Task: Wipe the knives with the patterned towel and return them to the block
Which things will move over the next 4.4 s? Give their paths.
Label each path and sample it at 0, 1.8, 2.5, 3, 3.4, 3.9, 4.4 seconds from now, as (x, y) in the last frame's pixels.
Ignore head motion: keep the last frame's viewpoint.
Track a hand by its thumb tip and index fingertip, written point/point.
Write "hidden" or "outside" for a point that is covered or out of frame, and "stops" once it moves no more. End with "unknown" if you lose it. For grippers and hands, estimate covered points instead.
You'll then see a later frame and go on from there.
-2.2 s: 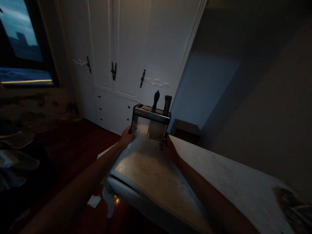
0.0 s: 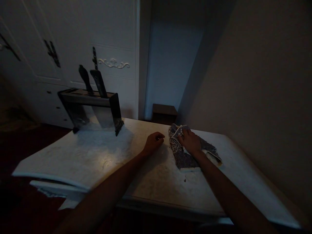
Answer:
black-handled steel cleaver: (104, 105) (104, 105) (102, 107) (91, 82) (125, 87) (176, 94) (188, 123)
patterned towel: (190, 150) (192, 157) (196, 157) (198, 158) (199, 161) (199, 164) (191, 165)
left hand: (162, 140)/(164, 138) (96, 90)/(89, 81) (106, 92)/(99, 90) (93, 63)/(82, 58) unknown
right hand: (180, 136)/(184, 131) (180, 139)/(180, 133) (180, 139)/(180, 133) (179, 139)/(179, 133) (182, 138)/(180, 135) (194, 128)/(193, 133) (192, 131)/(189, 129)

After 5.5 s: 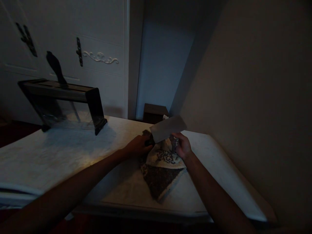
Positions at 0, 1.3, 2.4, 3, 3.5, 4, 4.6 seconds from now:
black-handled steel cleaver: (163, 131) (158, 126) (161, 136) (164, 137) (161, 135) (156, 128) (160, 126)
patterned towel: (162, 166) (163, 162) (172, 158) (175, 158) (175, 159) (172, 161) (165, 173)
left hand: (153, 146)/(152, 146) (151, 147)/(151, 144) (155, 151)/(151, 149) (149, 151)/(148, 151) (149, 149)/(148, 150) (151, 144)/(149, 145) (153, 148)/(153, 144)
right hand: (172, 134)/(171, 131) (160, 145)/(156, 134) (178, 130)/(181, 123) (192, 131)/(191, 129) (188, 132)/(188, 130) (182, 131)/(182, 131) (159, 143)/(161, 138)

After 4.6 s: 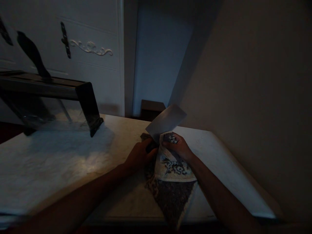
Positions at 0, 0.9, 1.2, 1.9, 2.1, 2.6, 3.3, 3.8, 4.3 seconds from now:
black-handled steel cleaver: (163, 125) (163, 131) (163, 132) (162, 125) (162, 123) (160, 136) (162, 131) (156, 124) (159, 123)
patterned towel: (172, 175) (172, 167) (176, 154) (175, 152) (175, 153) (174, 153) (176, 150) (175, 148) (169, 156)
left hand: (157, 149)/(156, 144) (153, 150)/(153, 143) (153, 149)/(151, 147) (152, 149)/(149, 146) (151, 148)/(148, 148) (153, 152)/(151, 148) (155, 147)/(152, 147) (157, 138)/(149, 146) (153, 140)/(147, 148)
right hand: (163, 144)/(164, 137) (182, 127)/(181, 130) (194, 126)/(194, 128) (161, 144)/(156, 133) (160, 144)/(151, 132) (170, 129)/(171, 120) (195, 124)/(191, 128) (193, 124)/(189, 126) (168, 137)/(167, 128)

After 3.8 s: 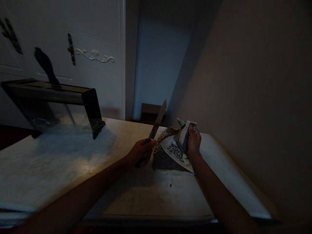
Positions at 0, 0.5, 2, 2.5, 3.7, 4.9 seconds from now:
black-handled steel cleaver: (155, 127) (158, 126) (161, 138) (160, 136) (159, 129) (162, 123)
patterned towel: (174, 150) (167, 157) (174, 158) (173, 168) (171, 178) (168, 178)
left hand: (156, 140)/(149, 148) (152, 142)/(147, 150) (153, 150)/(144, 155) (155, 148)/(143, 157) (160, 146)/(154, 152) (148, 131)/(153, 145)
right hand: (191, 126)/(187, 128) (167, 139)/(165, 130) (183, 128)/(181, 129) (177, 132)/(175, 134) (166, 141)/(167, 139) (169, 133)/(166, 138)

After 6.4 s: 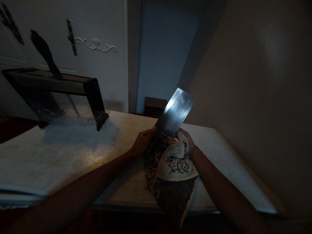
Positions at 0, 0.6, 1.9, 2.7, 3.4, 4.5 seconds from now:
black-handled steel cleaver: (172, 117) (158, 111) (177, 114) (185, 107) (181, 105) (184, 106)
patterned towel: (172, 173) (170, 170) (163, 174) stops
left hand: (156, 127)/(156, 140) (152, 128)/(152, 130) (159, 134)/(160, 129) (161, 141)/(161, 138) (164, 145)/(159, 144) (163, 141)/(160, 143)
right hand: (173, 128)/(166, 132) (178, 123)/(169, 126) (170, 127)/(170, 128) (171, 128)/(171, 126) (166, 132)/(166, 131) (168, 128)/(170, 126)

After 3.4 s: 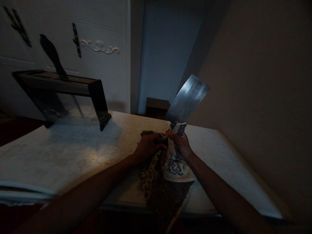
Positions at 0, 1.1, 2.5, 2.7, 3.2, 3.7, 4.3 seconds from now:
black-handled steel cleaver: (184, 106) (186, 107) (185, 114) (186, 113) (187, 111) (182, 120) (170, 120)
patterned towel: (166, 174) (167, 175) (166, 175) (166, 175) (166, 175) (165, 171) (166, 166)
left hand: (166, 146)/(162, 145) (165, 142)/(163, 143) (166, 142)/(163, 130) (169, 145)/(166, 134) (163, 142)/(164, 137) (152, 137)/(154, 133) (146, 124)/(144, 120)
right hand: (168, 133)/(168, 132) (171, 129)/(172, 127) (176, 126)/(173, 125) (174, 127)/(173, 126) (169, 132)/(169, 131) (176, 126)/(177, 125) (183, 125)/(182, 128)

